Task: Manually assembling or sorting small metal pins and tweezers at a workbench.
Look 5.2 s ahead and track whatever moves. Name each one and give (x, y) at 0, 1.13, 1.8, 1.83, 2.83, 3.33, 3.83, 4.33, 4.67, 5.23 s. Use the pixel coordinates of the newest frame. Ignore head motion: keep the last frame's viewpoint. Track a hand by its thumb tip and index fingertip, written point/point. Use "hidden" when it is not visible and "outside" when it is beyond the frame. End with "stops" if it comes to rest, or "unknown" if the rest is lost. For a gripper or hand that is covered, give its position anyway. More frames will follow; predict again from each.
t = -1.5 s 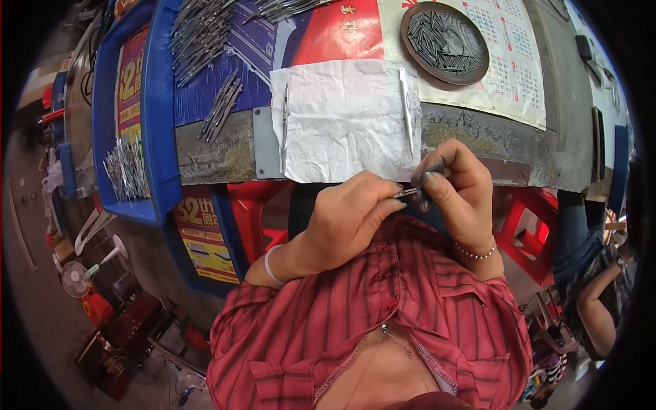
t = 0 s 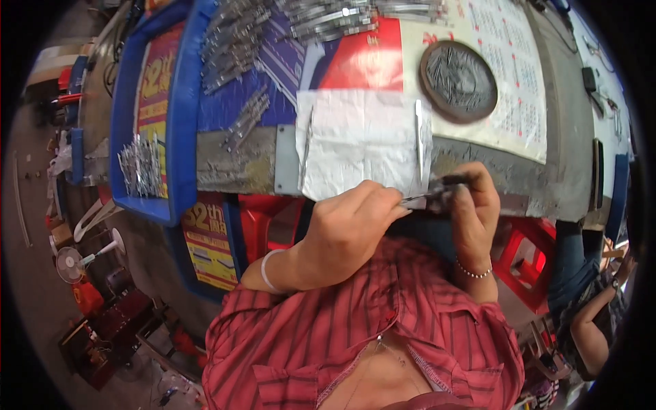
slim silver metal tool: (412, 201) outside hidden hidden hidden hidden hidden hidden hidden hidden
slim silver metal tool: hidden hidden hidden hidden (249, 101) (247, 87) (250, 107) stops
left hand: (396, 210)/(395, 197) outside (230, 119)/(229, 110) (231, 121)/(231, 111) (236, 119)/(239, 105) (241, 101)/(240, 87) (239, 108)/(244, 90) (360, 223)/(364, 203) stops
right hand: (453, 184)/(450, 179) (463, 189)/(474, 185) (481, 171)/(482, 166) (482, 170)/(482, 166) (485, 95)/(483, 84) (482, 87)/(480, 76) (462, 143)/(454, 130) (393, 198)/(388, 181) (394, 210)/(395, 188) (391, 212)/(391, 188)

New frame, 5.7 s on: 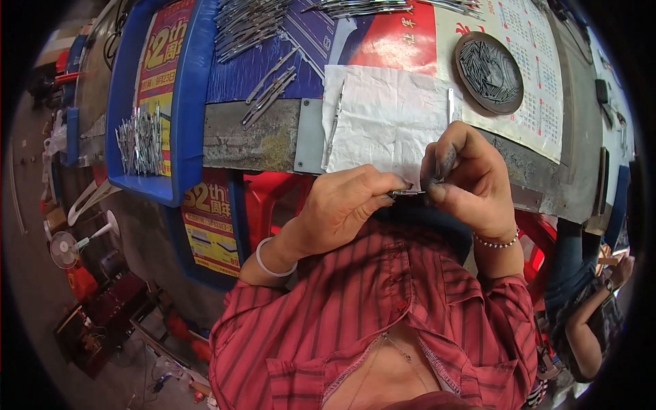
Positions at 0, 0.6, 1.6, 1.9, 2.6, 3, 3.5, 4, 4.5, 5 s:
slim silver metal tool: (401, 193) (402, 208) (414, 199) (416, 201) (441, 36) outside hidden hidden hidden hidden
slim silver metal tool: (272, 75) (272, 75) (272, 75) (272, 75) (272, 75) (272, 75) (272, 75) (272, 75) (298, 112) (331, 162)
small dark gray pin: (421, 192) (418, 208) hidden hidden hidden hidden hidden hidden hidden hidden
left hand: (389, 202)/(398, 185) (382, 212)/(396, 195) (389, 212)/(400, 192) (394, 212)/(403, 195) (421, 47)/(432, 29) outside outside (255, 85)/(254, 73) (242, 82)/(246, 61) (325, 178)/(330, 140)
right hand: (436, 194)/(438, 168) (428, 212)/(440, 188) (428, 195)/(438, 200) unknown

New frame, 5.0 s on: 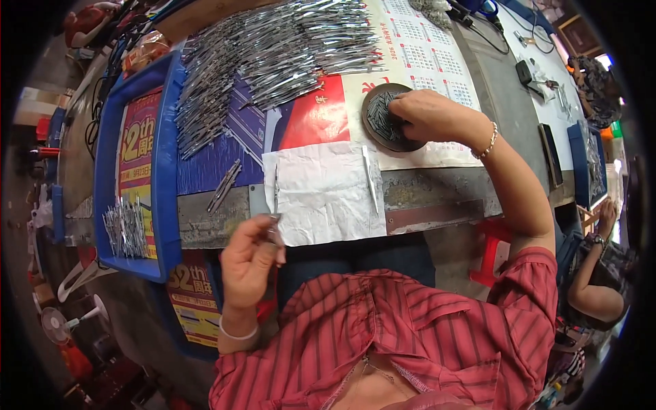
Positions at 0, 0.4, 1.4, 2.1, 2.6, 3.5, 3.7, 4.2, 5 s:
slim silver metal tool: (274, 232) (331, 229) (365, 238) (364, 240) (363, 245) (367, 257) (368, 248) (369, 244) (317, 1)
left hand: (272, 245)/(271, 215) (324, 243)/(336, 222) (354, 245)/(358, 235) (350, 246)/(354, 238) (350, 251)/(354, 243) (348, 265)/(352, 251) (345, 263)/(348, 243) (346, 261)/(354, 240) (310, 3)/outside
right hand: (409, 125)/(406, 116) (413, 140)/(410, 129) (392, 233)/(382, 222) (385, 235)/(382, 214) (384, 238)/(382, 216) (383, 256)/(384, 244) (383, 242)/(386, 237) (379, 240)/(385, 238) (429, 198)/(434, 191)

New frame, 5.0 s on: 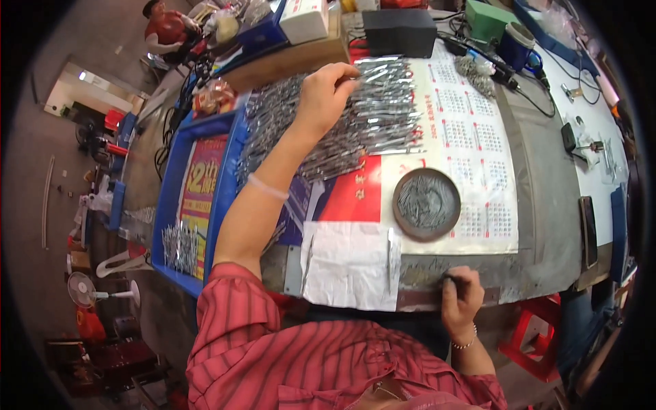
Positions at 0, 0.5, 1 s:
slim silver metal tool: (361, 78) (382, 63) hidden
left hand: (354, 82)/(354, 73) (376, 61)/(376, 57) (271, 230)/(269, 218)
right hand: (445, 281)/(451, 276) (441, 287)/(448, 282) (454, 269)/(456, 266)

